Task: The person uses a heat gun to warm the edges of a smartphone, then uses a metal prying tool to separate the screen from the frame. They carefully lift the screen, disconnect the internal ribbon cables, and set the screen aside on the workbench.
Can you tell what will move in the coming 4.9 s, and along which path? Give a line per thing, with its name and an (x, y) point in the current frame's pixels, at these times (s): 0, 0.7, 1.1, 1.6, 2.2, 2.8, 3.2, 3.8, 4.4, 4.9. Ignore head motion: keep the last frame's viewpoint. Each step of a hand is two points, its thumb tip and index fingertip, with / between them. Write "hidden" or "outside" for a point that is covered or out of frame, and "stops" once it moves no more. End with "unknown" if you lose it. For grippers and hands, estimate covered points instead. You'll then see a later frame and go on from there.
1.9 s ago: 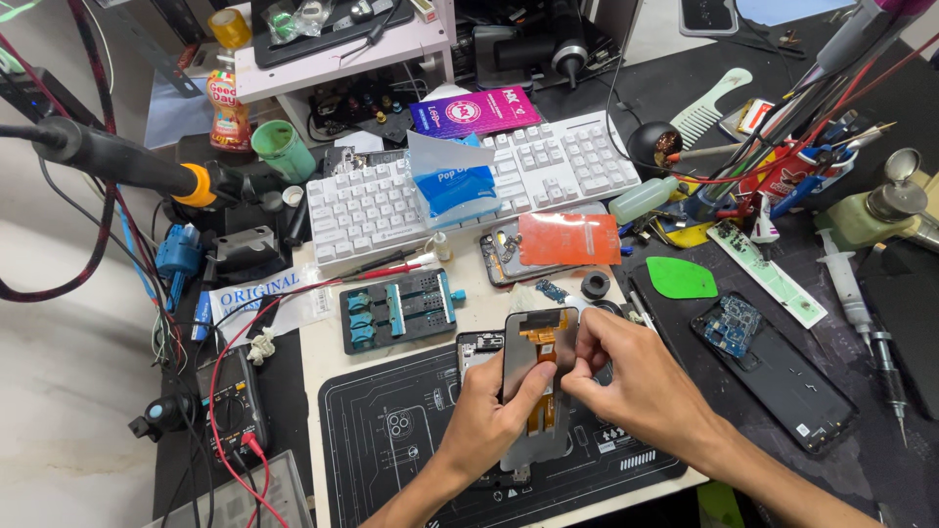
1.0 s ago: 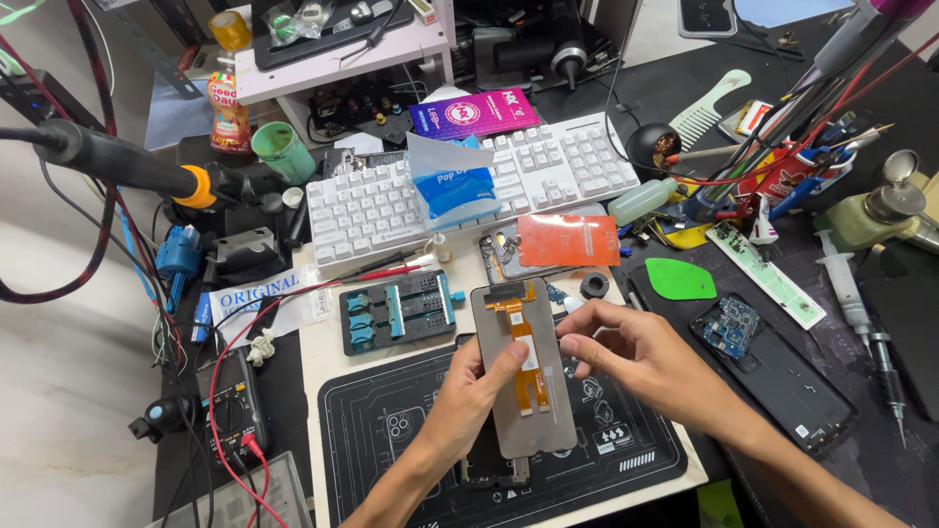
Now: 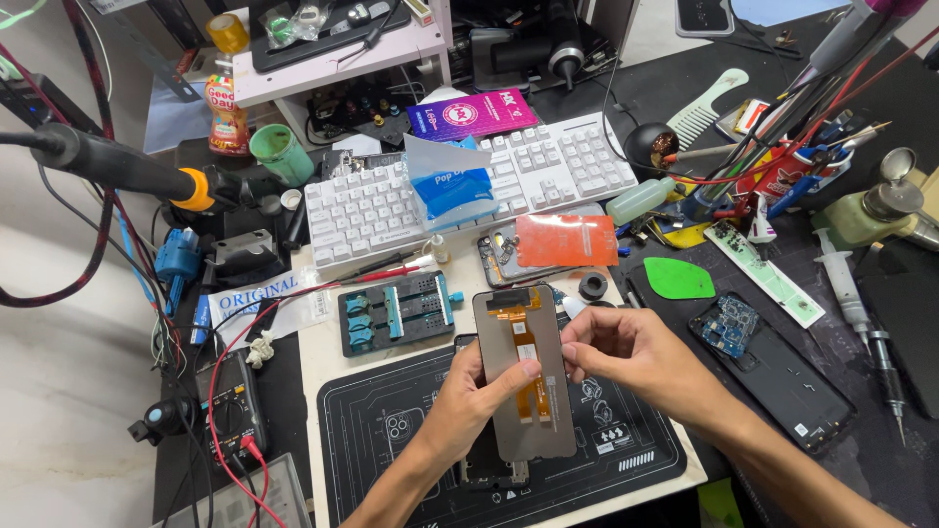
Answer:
left hand: (531, 367)/(545, 354) (533, 367)/(541, 350) (545, 375)/(551, 356) (505, 351)/(522, 341) (509, 354)/(523, 345) (534, 371)/(544, 356) (547, 373)/(547, 359) (523, 361)/(535, 346) (520, 359)/(531, 344) (537, 370)/(542, 355)
right hand: (568, 351)/(563, 359) (561, 363)/(568, 366) (566, 377)/(588, 367) (577, 353)/(590, 379) (566, 378)/(567, 390) (570, 384)/(582, 383) (570, 392)/(588, 373) (605, 360)/(620, 347) (568, 374)/(565, 377) (569, 384)/(581, 381)

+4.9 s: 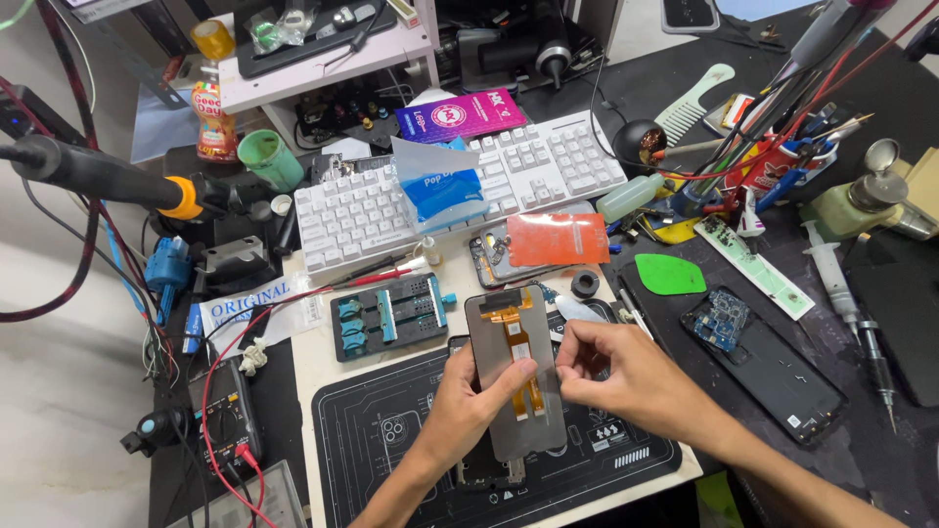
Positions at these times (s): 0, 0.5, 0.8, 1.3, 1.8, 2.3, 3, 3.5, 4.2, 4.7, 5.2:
phone screen with orange ribbon cable: (516, 374) (524, 377) (525, 375) (520, 374) (514, 370) (505, 360) (540, 420) (542, 427) (582, 391) (591, 404) (750, 333)
left hand: (527, 368)/(533, 352) (537, 369)/(541, 358) (537, 368)/(542, 355) (531, 366)/(539, 356) (524, 360)/(533, 348) (512, 349)/(521, 335) (553, 425)/(557, 400) (557, 439)/(563, 411) (531, 372)/(549, 367) (543, 377)/(560, 386) (559, 367)/(583, 366)
right hand: (559, 381)/(572, 378) (557, 388)/(575, 375) (557, 388)/(574, 372) (567, 371)/(588, 359) (587, 355)/(610, 369) (575, 404)/(604, 388) (572, 400)/(566, 334) (565, 380)/(560, 365) (605, 443)/(600, 341) (609, 453)/(599, 356) (741, 380)/(793, 324)

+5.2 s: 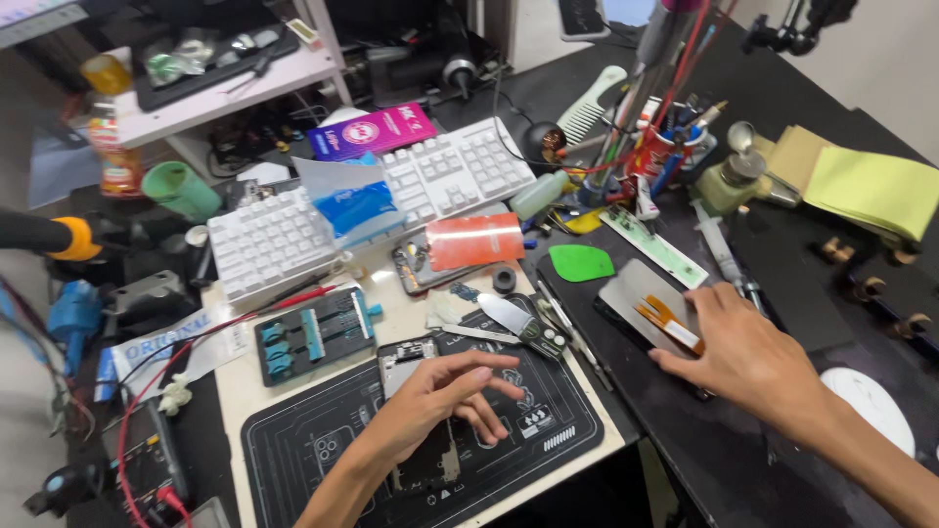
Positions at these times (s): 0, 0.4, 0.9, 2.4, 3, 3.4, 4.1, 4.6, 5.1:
phone screen with orange ribbon cable: (660, 312) (669, 326) (665, 319) (530, 308) (518, 308) (517, 308) (518, 304) stops
left hand: (485, 366)/(513, 362) (480, 361)/(513, 355) (480, 363)/(510, 355) (509, 314)/(525, 303) (492, 314)/(510, 302) (491, 315)/(509, 304) (503, 317)/(517, 305) (509, 315)/(521, 303) (509, 310)/(523, 302)
right hand: (657, 356)/(696, 300) (668, 366)/(706, 315) (661, 360)/(698, 307) (594, 334)/(586, 336) (606, 345)/(593, 351) (605, 353)/(593, 361) (592, 354)/(602, 345) (582, 356)/(603, 339) (588, 339)/(611, 326)

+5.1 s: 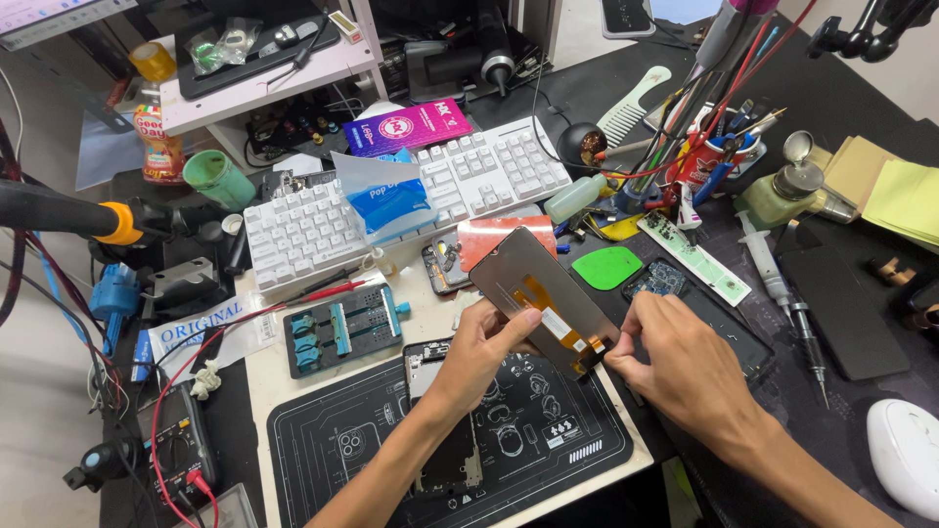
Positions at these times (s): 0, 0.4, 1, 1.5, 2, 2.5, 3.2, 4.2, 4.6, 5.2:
phone screen with orange ribbon cable: (544, 302) (541, 299) (541, 298) (533, 297) (523, 292) (537, 304) (550, 318) (547, 313) (543, 307) (532, 297)
left hand: (534, 315)/(548, 307) (526, 308)/(542, 300) (522, 305)/(541, 297) (515, 302)/(532, 294) (504, 294)/(518, 284) (519, 307)/(536, 299) (530, 322)/(544, 315) (533, 319)/(545, 310) (526, 312)/(539, 305) (508, 299)/(524, 289)
right hand: (615, 348)/(639, 336) (616, 342)/(641, 330) (620, 330)/(648, 319) (655, 318)/(666, 332) (611, 371)/(623, 361) (616, 341)/(611, 346) (626, 369)/(627, 378) (609, 373)/(634, 352) (615, 361)/(641, 342) (639, 321)/(660, 352)

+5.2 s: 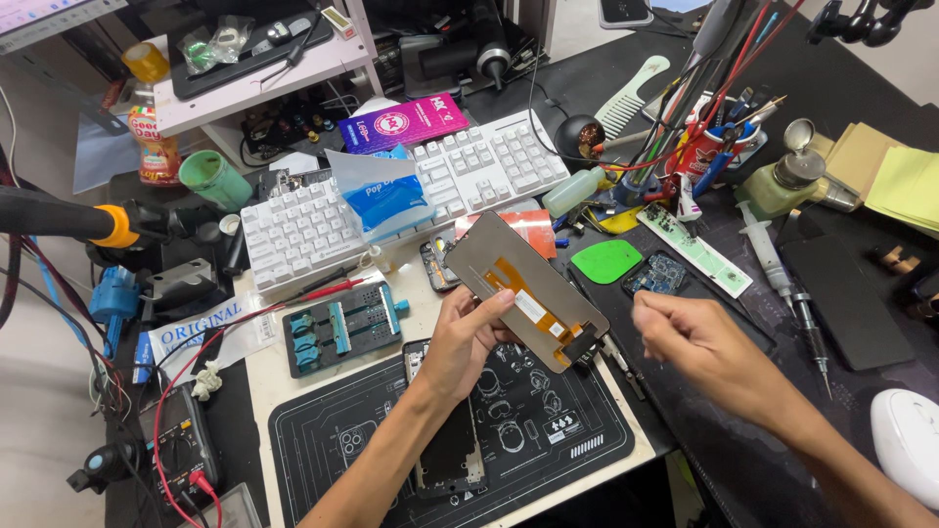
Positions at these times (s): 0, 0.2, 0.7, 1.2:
right hand: (636, 314)/(657, 345) (625, 326)/(649, 352) (597, 349)/(594, 344) (603, 342)/(605, 347)

